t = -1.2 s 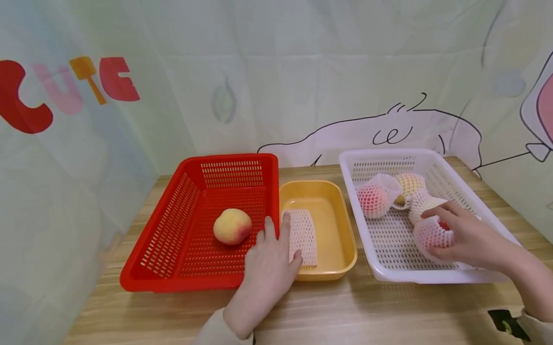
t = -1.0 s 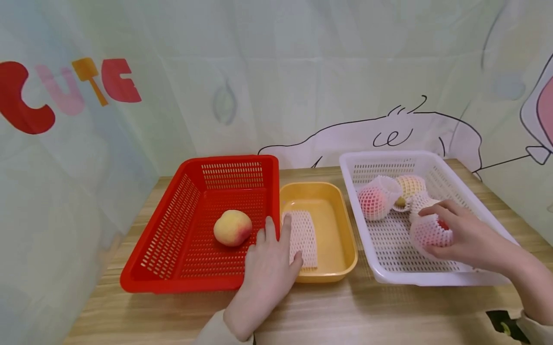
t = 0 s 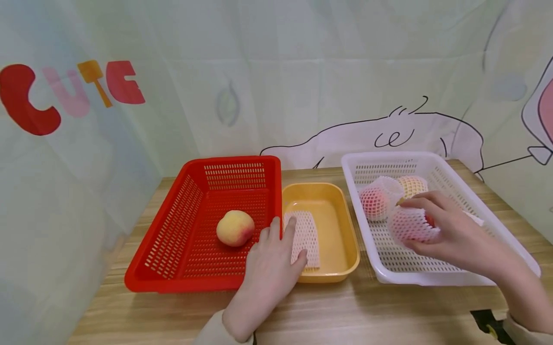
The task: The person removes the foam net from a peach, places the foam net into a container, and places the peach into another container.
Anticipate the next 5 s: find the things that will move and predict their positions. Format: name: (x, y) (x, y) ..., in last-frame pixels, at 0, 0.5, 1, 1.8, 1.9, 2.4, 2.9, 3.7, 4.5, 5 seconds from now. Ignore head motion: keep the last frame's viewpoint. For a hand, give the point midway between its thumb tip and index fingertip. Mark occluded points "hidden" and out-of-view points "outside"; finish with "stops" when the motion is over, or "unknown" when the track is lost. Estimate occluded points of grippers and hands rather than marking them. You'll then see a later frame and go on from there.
pink peach: (411, 225) (404, 224) (392, 222) (371, 224) (369, 223) (347, 236) (338, 242) (334, 243) stops
white foam net: (412, 224) (406, 223) (394, 222) (375, 224) (372, 223) (352, 236) (343, 240) (339, 239) stops
left hand: (288, 233) (293, 235) (299, 237) (319, 229) (318, 228) (314, 232) (313, 233) (312, 229) stops
right hand: (389, 227) (384, 226) (371, 227) (354, 227) (352, 226) (331, 237) (324, 240) (324, 227) (324, 222) (326, 222)

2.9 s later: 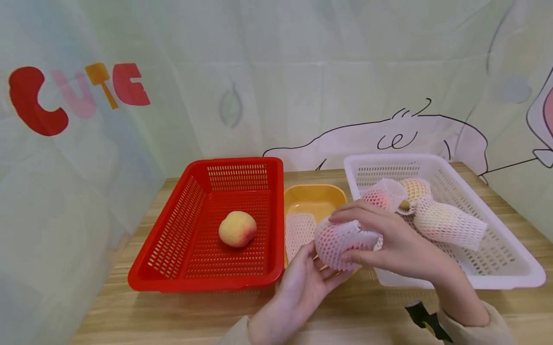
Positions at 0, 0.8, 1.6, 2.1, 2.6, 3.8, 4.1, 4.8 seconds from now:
pink peach: (340, 243) (336, 244) (335, 244) (337, 247) (336, 248) (335, 252) stops
white foam net: (345, 241) (340, 241) (338, 239) (339, 241) (340, 241) (341, 241) (344, 240) (358, 234)
right hand: (326, 241) (325, 228) (325, 223) (327, 223) (331, 222) (339, 219) (341, 216) (365, 209)

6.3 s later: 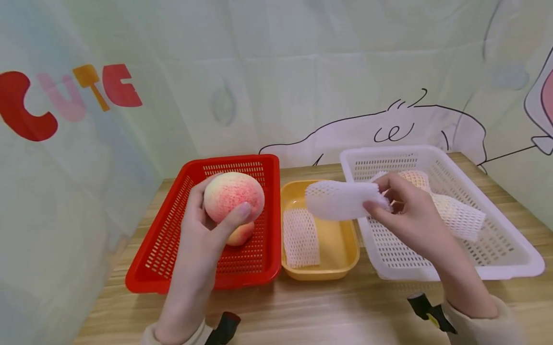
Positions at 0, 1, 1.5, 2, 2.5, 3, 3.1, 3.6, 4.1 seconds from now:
pink peach: (234, 198) (197, 214) (204, 233) (210, 250) (209, 255) (203, 254) (201, 254) (192, 254) (197, 242)
white foam net: (346, 200) (315, 223) (316, 232) (316, 240) (318, 244) stops
left hand: (228, 186) (195, 211) (204, 237) (209, 252) (210, 258) (207, 249) (205, 246) (199, 244) (200, 234)
right hand: (354, 201) (312, 237) (311, 238) (307, 253) (303, 262) (303, 257) (303, 256) (302, 251) (303, 247)

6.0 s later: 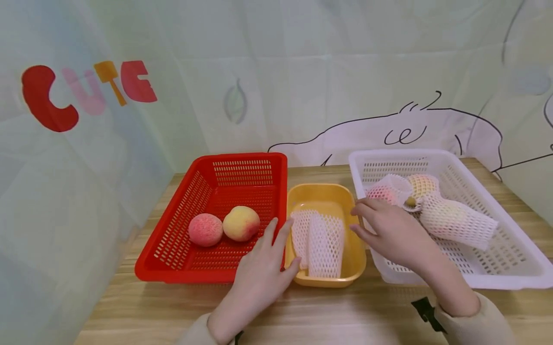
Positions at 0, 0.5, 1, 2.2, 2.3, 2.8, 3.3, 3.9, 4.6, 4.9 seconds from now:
pink and cream peach: (382, 198) (382, 198) (382, 198) (382, 198) (382, 198) (382, 198) (382, 203) (382, 203) (390, 194) (393, 194)
white foam net: (388, 192) (388, 192) (388, 192) (388, 192) (388, 192) (388, 192) (382, 202) (382, 201) (389, 194) (392, 194)
right hand: (339, 221) (356, 215) (377, 221) (369, 196) (368, 198) (365, 202) (365, 205) (364, 204) (373, 196) (374, 197)

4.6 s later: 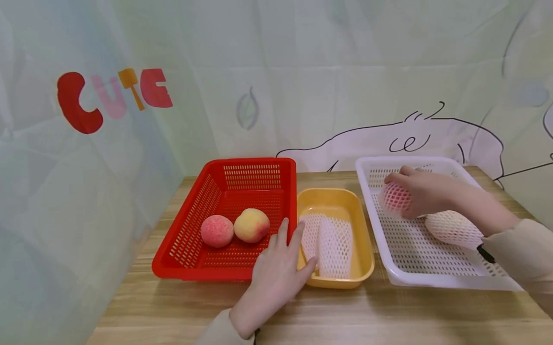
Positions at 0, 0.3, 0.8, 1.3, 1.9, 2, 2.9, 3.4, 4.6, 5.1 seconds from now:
pink and cream peach: (397, 197) (400, 197) (398, 203) (386, 212) (375, 227) (373, 229) (354, 247) (347, 247) stops
white foam net: (397, 197) (400, 197) (398, 203) (386, 213) (376, 228) (374, 230) (360, 248) (353, 244) stops
left hand: (299, 240) (299, 239) (301, 240) (309, 240) (327, 243) (326, 239) (328, 234) (322, 231) stops
right hand: (380, 200) (382, 200) (379, 207) (368, 217) (355, 231) (354, 233) (341, 246) (342, 237) (342, 229) (344, 228)

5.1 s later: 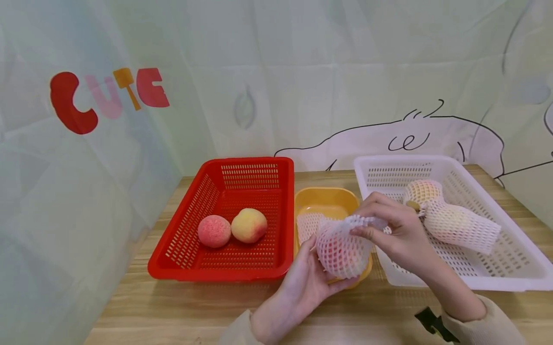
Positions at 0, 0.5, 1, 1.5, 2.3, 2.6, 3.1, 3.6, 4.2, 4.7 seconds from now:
pink and cream peach: (342, 251) (342, 253) (340, 254) (339, 255) (339, 256) (339, 256) (340, 257) (340, 259) (341, 261) (353, 279)
white foam net: (347, 246) (347, 247) (346, 247) (346, 247) (348, 246) (349, 247) (353, 245) (359, 240) (368, 235) (383, 225)
left hand: (317, 231) (317, 231) (317, 230) (316, 231) (316, 232) (316, 232) (316, 233) (320, 233) (326, 235) (344, 260)
right hand: (340, 228) (341, 228) (343, 226) (343, 226) (346, 223) (349, 223) (353, 220) (362, 215) (372, 208) (378, 195)

